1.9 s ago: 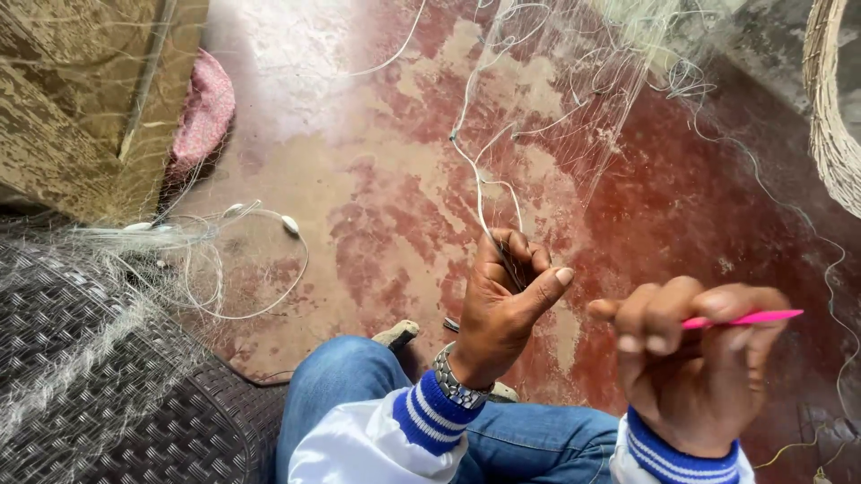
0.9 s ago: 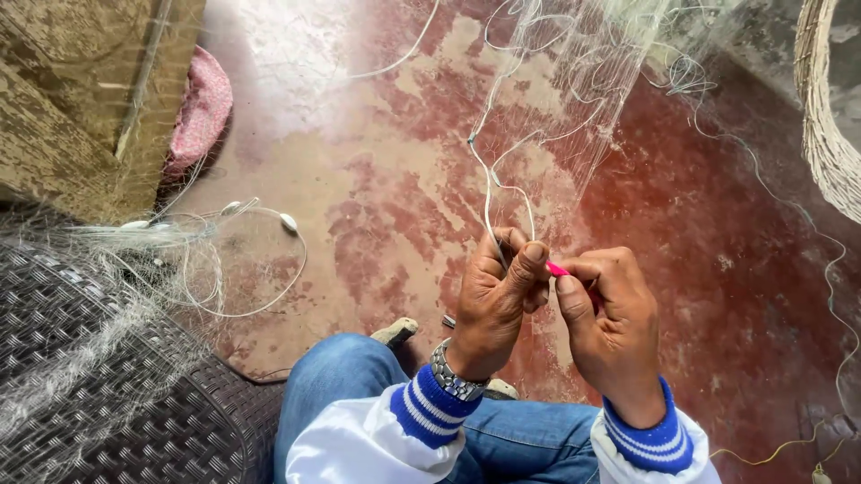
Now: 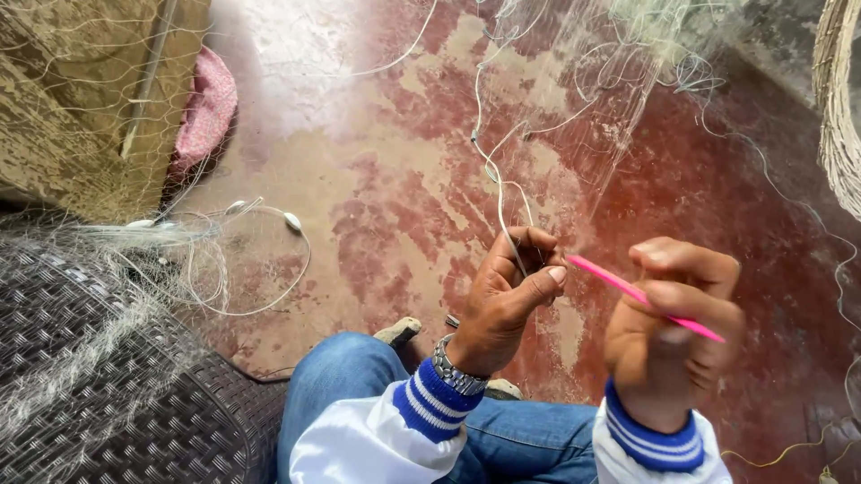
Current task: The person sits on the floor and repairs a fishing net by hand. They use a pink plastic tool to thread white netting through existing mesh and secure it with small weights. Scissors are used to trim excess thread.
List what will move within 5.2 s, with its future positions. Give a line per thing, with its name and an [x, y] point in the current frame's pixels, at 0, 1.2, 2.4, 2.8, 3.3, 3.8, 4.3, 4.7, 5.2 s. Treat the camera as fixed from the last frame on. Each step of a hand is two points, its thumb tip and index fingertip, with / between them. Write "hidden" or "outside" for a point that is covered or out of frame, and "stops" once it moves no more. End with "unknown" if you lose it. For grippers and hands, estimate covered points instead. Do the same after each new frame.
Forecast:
pink plastic netting needle: [643, 297] [658, 348] [514, 313] [523, 324] [539, 327] [540, 330] [543, 331] [545, 328] [556, 331]
small pink-handled scissors: [453, 323] [453, 323] hidden [450, 338] [593, 277] [606, 309] [611, 305] [615, 301] [648, 290]
white fishing net with weighted cord: [515, 164] [501, 157] [555, 165] [577, 176] [591, 179] [593, 180] [582, 182] [583, 182] [592, 185]
left hand: [555, 279]/[552, 242] [544, 258]/[533, 241] [493, 260]/[507, 267] [494, 269]/[516, 269] [512, 271]/[542, 281] [517, 280]/[555, 270] [519, 280]/[536, 297] [522, 278]/[539, 291] [541, 281]/[555, 285]
right hand: [676, 333]/[659, 300] [634, 350]/[623, 334] [431, 332]/[444, 308] [448, 342]/[461, 328] [592, 272]/[579, 255] [595, 310]/[596, 289] [598, 309]/[594, 286] [600, 306]/[597, 288] [620, 290]/[616, 275]

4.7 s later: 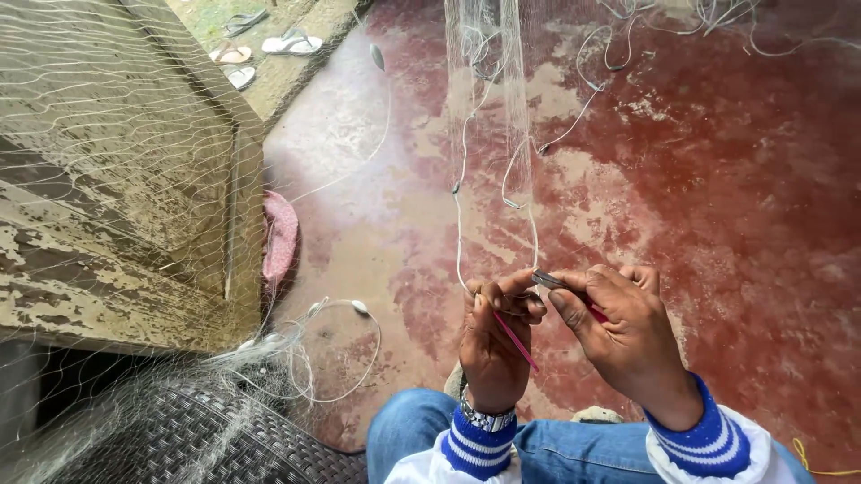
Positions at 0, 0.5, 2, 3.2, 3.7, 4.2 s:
pink plastic netting needle: [514, 339] [515, 339] [494, 309] [503, 306] stops
small pink-handled scissors: [568, 292] [584, 272] [568, 254] [541, 263] stops
white fishing net with weighted cord: [495, 196] [493, 199] [466, 192] [477, 188] stops
left hand: [477, 300]/[496, 306] [485, 299]/[500, 297] [455, 256]/[463, 268] [467, 255]/[475, 265] stops
right hand: [552, 302]/[548, 285] [561, 281]/[559, 266] [574, 246]/[558, 236] [535, 259]/[525, 246] [528, 255]/[524, 252] [533, 250]/[525, 250]

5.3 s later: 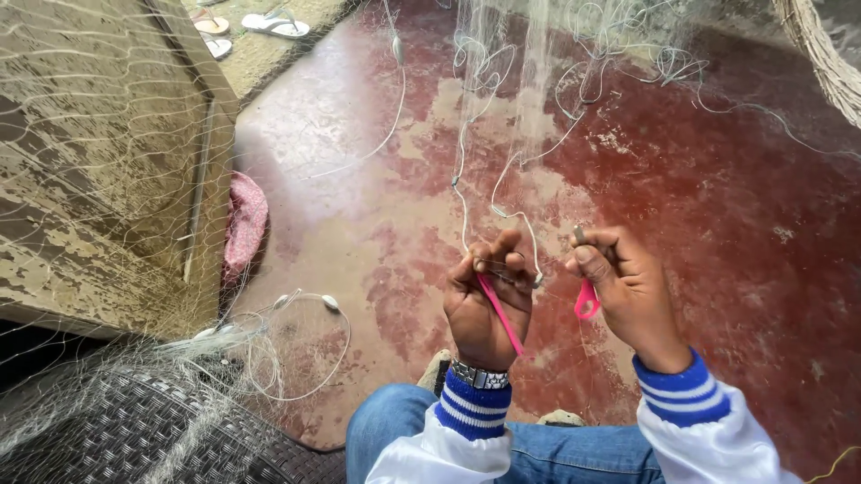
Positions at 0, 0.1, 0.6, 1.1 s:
pink plastic netting needle: [499, 312] [492, 310] [497, 294] [542, 296]
small pink-handled scissors: [584, 273] [575, 301] [508, 391] [532, 373]
white fishing net with weighted cord: [495, 198] [497, 199] [492, 191] [511, 184]
left hand: [464, 259]/[474, 271] [462, 258]/[471, 269] [466, 252]/[479, 253] [517, 258]/[533, 258]
right hand: [579, 250]/[572, 239] [571, 274]/[562, 274] [500, 389]/[502, 386] [572, 294]/[543, 305]

